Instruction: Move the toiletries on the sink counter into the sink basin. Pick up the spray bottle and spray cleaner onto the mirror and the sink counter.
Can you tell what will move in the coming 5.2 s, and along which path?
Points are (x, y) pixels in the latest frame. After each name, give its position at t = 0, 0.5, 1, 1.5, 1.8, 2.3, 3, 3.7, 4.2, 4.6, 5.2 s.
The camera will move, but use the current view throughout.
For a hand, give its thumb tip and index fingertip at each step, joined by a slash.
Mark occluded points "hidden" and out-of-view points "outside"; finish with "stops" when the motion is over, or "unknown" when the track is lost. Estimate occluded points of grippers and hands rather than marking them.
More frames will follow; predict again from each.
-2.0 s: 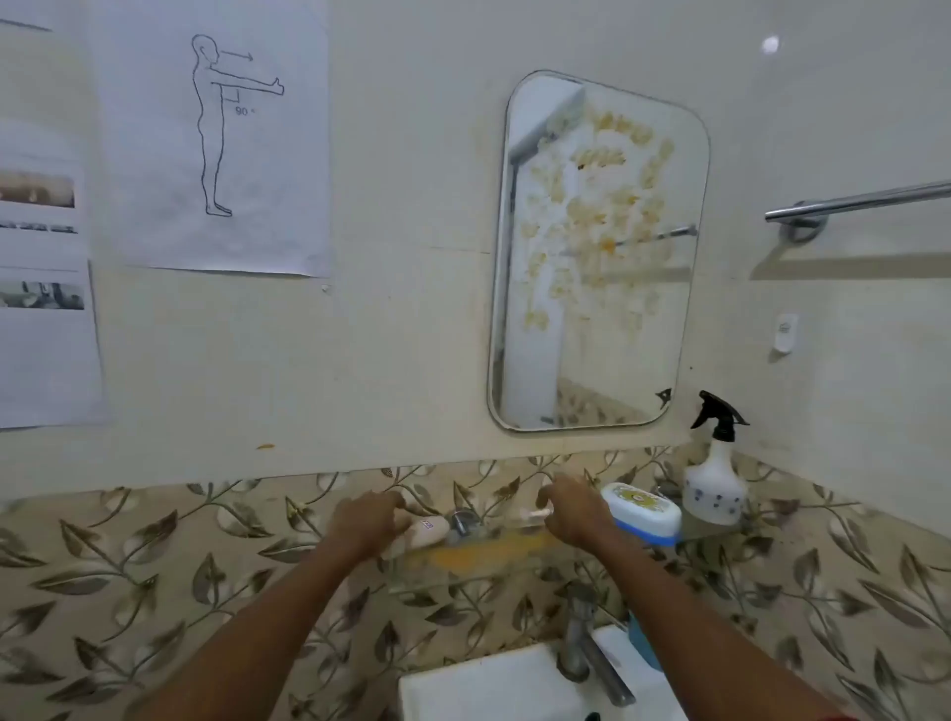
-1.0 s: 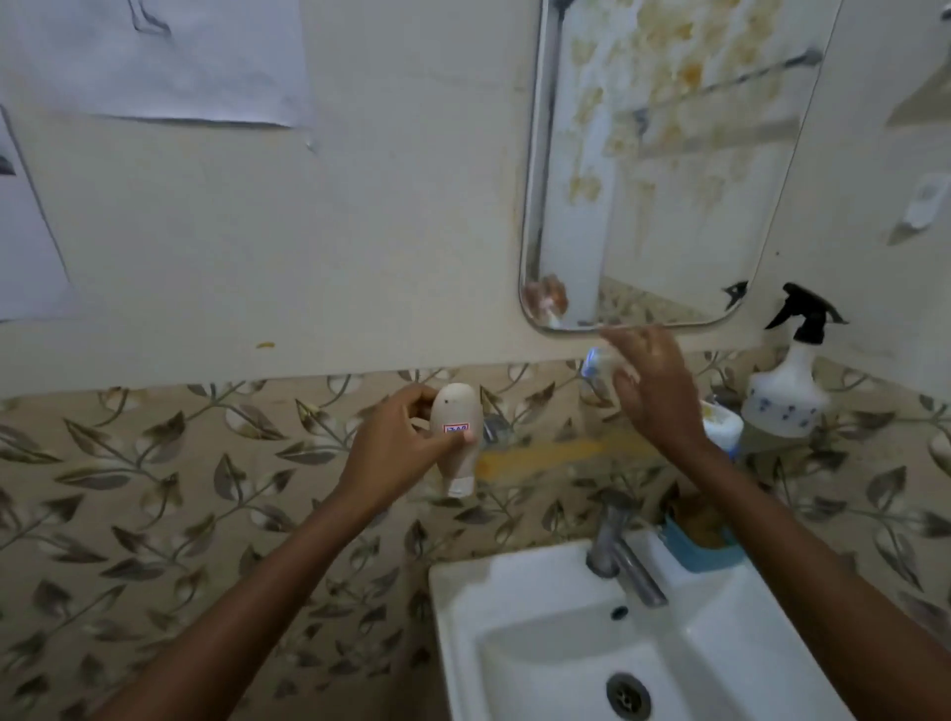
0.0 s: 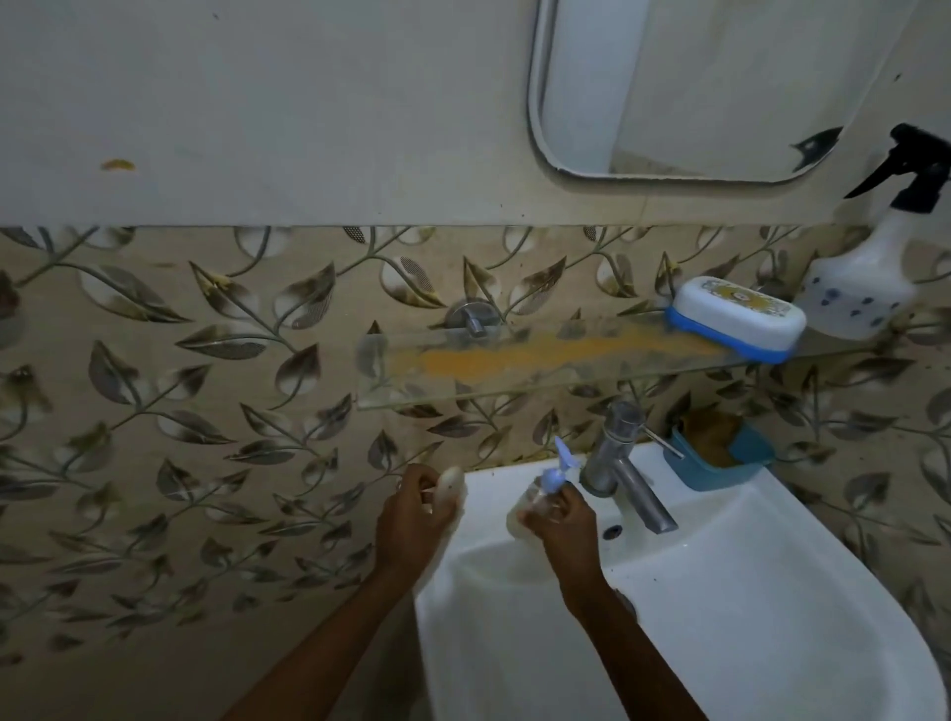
small beige bottle: (447, 495) (445, 493) (440, 493) (436, 501) (436, 501) (436, 497) (438, 498) (436, 502) (432, 506) hidden hidden
small clear pump bottle with blue top: (541, 492) (513, 476) (510, 481) (509, 484) (509, 484) (509, 484) (509, 484) (509, 484) (509, 484) hidden hidden
white and blue soap box: (737, 317) (737, 317) (737, 317) (737, 317) (735, 315) (746, 351) (562, 480) (572, 500) (572, 500) hidden hidden
white spray bottle with black trigger: (871, 260) (871, 260) (871, 260) (871, 260) (871, 260) (871, 260) (871, 260) (871, 260) (871, 262) (841, 276) outside
left hand: (456, 502)/(442, 489) (476, 522)/(445, 477) (470, 506)/(429, 468) (453, 530)/(411, 479) (451, 515)/(409, 472) (445, 507)/(405, 459) (444, 506)/(425, 474) (482, 478)/(502, 451) (602, 231)/(625, 199) (599, 153)/(604, 146) (855, 85)/outside
right hand: (523, 514)/(532, 485) (504, 501)/(507, 479) (496, 506)/(517, 472) (648, 474)/(651, 445) (744, 329)/(769, 288) (728, 372)/(791, 320) (533, 509)/(583, 485) (666, 444)/(672, 478) (937, 231)/(923, 243) (864, 208)/(876, 225) outside

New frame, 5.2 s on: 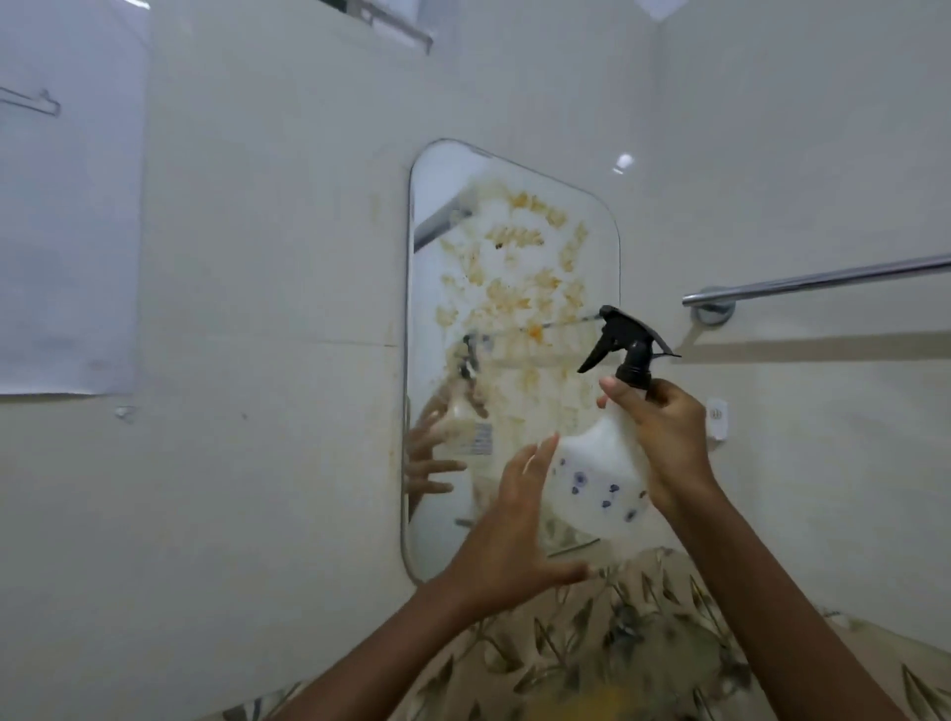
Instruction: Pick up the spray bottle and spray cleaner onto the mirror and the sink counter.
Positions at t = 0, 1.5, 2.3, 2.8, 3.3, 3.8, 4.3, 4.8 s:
white spray bottle with black trigger: (608, 443) (689, 421) (740, 489) (723, 528) (760, 558) (726, 596) (752, 627) outside
left hand: (602, 564)/(557, 430) (398, 372)/(400, 320) (397, 370)/(400, 317) (396, 370)/(401, 315) (393, 364)/(401, 315) (392, 365)/(403, 313) (394, 366)/(402, 312) (386, 606)/(417, 597)
right hand: (602, 375)/(606, 386) (688, 310)/(686, 312) (699, 368)/(692, 385) (639, 429)/(638, 453) (713, 451)/(705, 454) (644, 505)/(650, 533) (691, 529)/(690, 550) (566, 662)/(560, 681)

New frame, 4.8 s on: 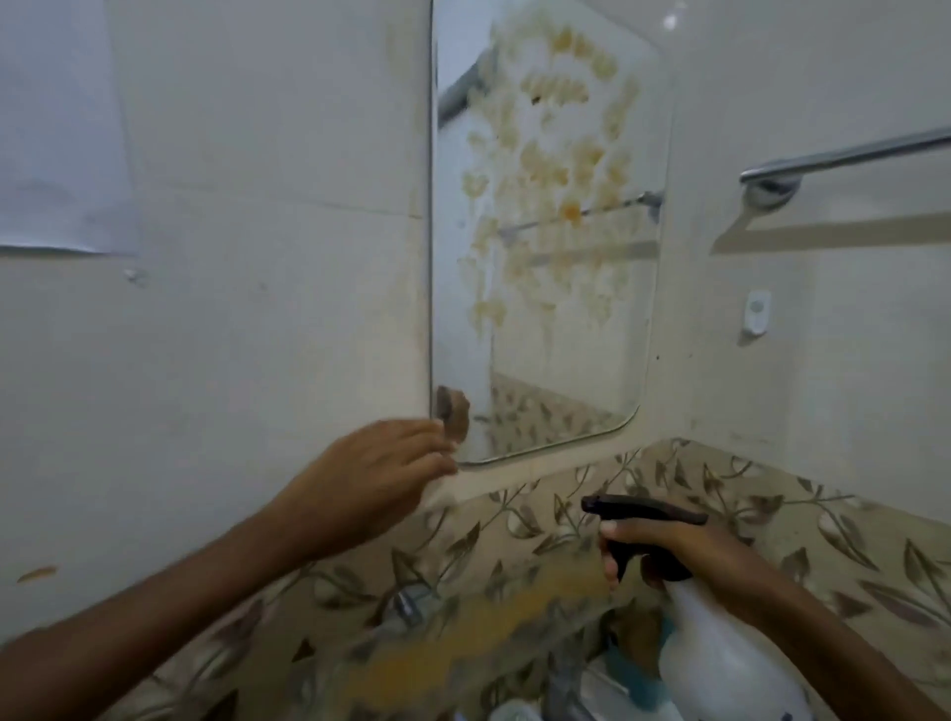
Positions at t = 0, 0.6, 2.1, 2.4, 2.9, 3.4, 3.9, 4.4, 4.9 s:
white spray bottle with black trigger: (704, 636) outside (817, 674) (824, 679) outside (667, 718) (617, 670) (630, 664) (630, 664)
left hand: (421, 476)/(450, 470) (302, 639)/(328, 641) (446, 584)/(468, 579) (461, 584)/(487, 575) (583, 679)/(611, 680) outside outside (604, 713)/outside outside
right hand: (597, 527)/(590, 543) (514, 653)/(498, 657) (758, 548)/(750, 542) (758, 557)/(753, 555) (703, 628)/(702, 624) (640, 646)/(647, 633) (594, 631)/(588, 620) (668, 640)/(661, 649) (631, 635)/(632, 645)

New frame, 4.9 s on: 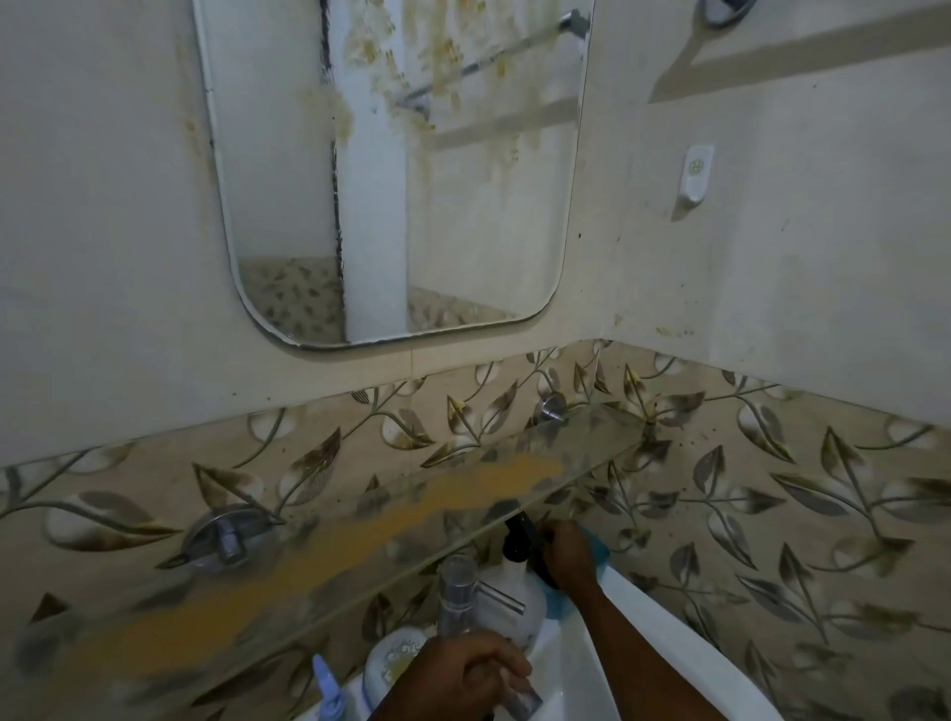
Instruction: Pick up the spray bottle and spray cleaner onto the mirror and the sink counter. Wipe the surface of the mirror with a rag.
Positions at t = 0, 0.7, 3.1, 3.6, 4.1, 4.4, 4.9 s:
brown rag: (547, 544) (643, 508) (531, 175) (396, 30) (218, 84) (477, 142) outside
left hand: (497, 656)/(524, 675) (572, 624)/(603, 636) outside outside outside outside outside
right hand: (542, 548)/(543, 558) (637, 509)/(647, 496) (529, 234)/(565, 230) (387, 143)/(430, 91) (263, 258)/(255, 185) (483, 237)/(527, 216) (420, 6)/outside

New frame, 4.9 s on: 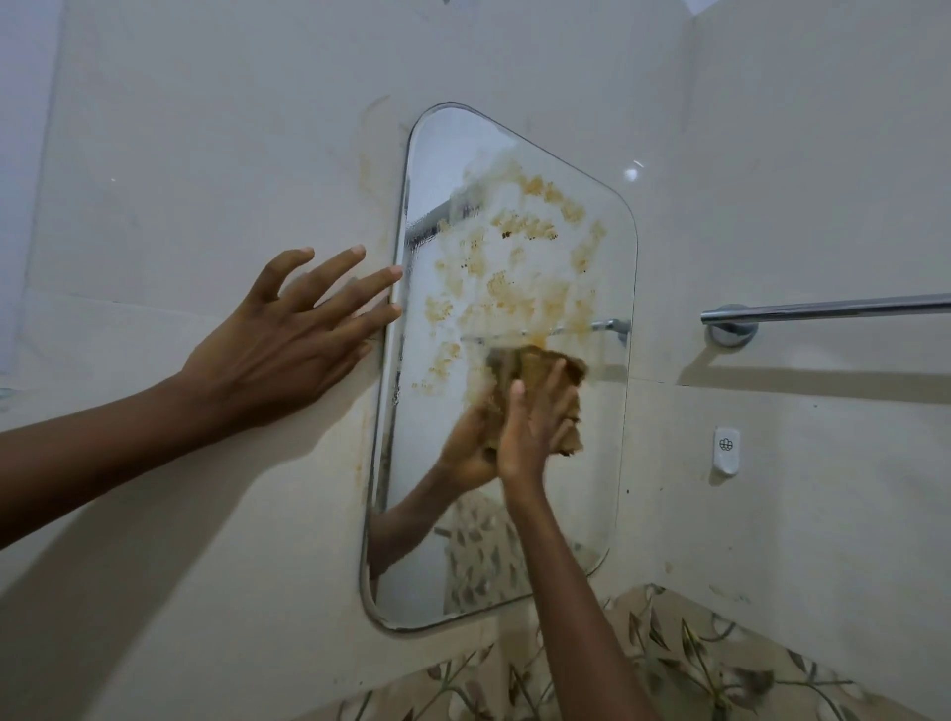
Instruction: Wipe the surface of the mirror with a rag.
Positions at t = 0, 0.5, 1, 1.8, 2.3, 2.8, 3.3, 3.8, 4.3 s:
brown rag: (544, 397) (394, 465) (566, 499) (492, 287) (394, 434) (458, 563) (614, 374) (541, 205) (423, 193)
left hand: (361, 332)/(386, 289) (345, 317)/(385, 270) (348, 325)/(384, 283) (336, 312)/(373, 262) (315, 299)/(357, 252) (343, 329)/(379, 291) stops
right hand: (518, 378)/(559, 349) (351, 503)/(344, 439) (548, 493)/(586, 465) (453, 270)/(476, 222) (356, 471)/(347, 409) (455, 565)/(463, 517) (602, 360)/(628, 350) (517, 173)/(553, 152) (386, 199)/(386, 146)

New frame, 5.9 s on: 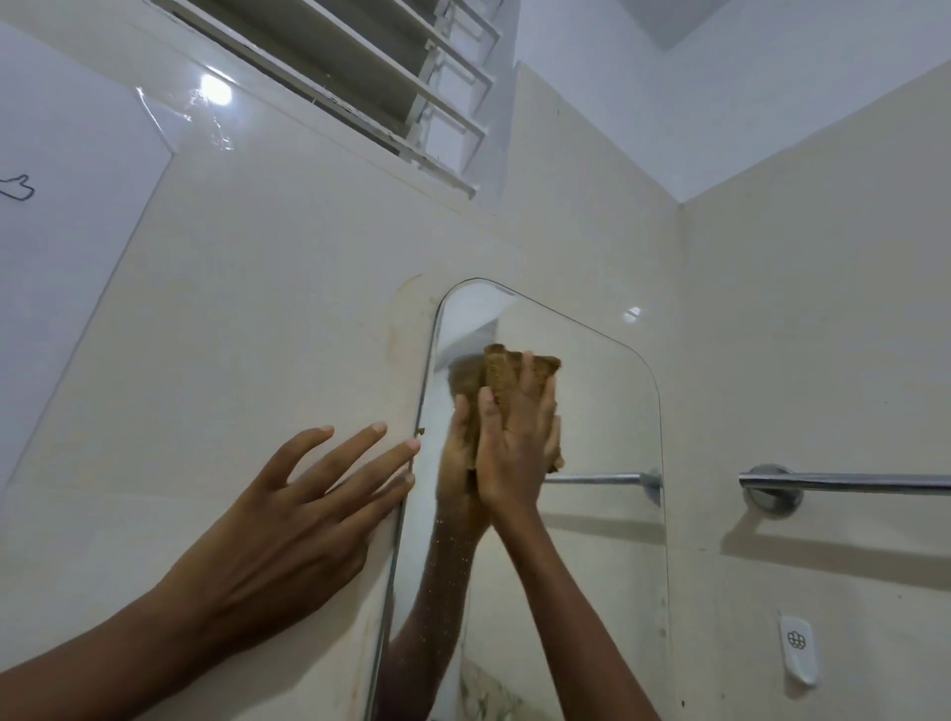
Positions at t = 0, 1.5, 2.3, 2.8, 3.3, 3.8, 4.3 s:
brown rag: (522, 404) (626, 535) (429, 593) (654, 538) (542, 493) (381, 710) (522, 611)
left hand: (366, 505)/(396, 464) (339, 521)/(376, 468) (338, 507)/(395, 474) (346, 513)/(395, 486) (338, 492)/(395, 451) (332, 496)/(396, 464) (343, 497)/(386, 469)
right hand: (486, 388)/(522, 340) (613, 518)/(639, 497) (410, 644)/(408, 553) (648, 536)/(660, 511) (510, 476)/(548, 428) outside/(348, 688) (509, 550)/(511, 533)

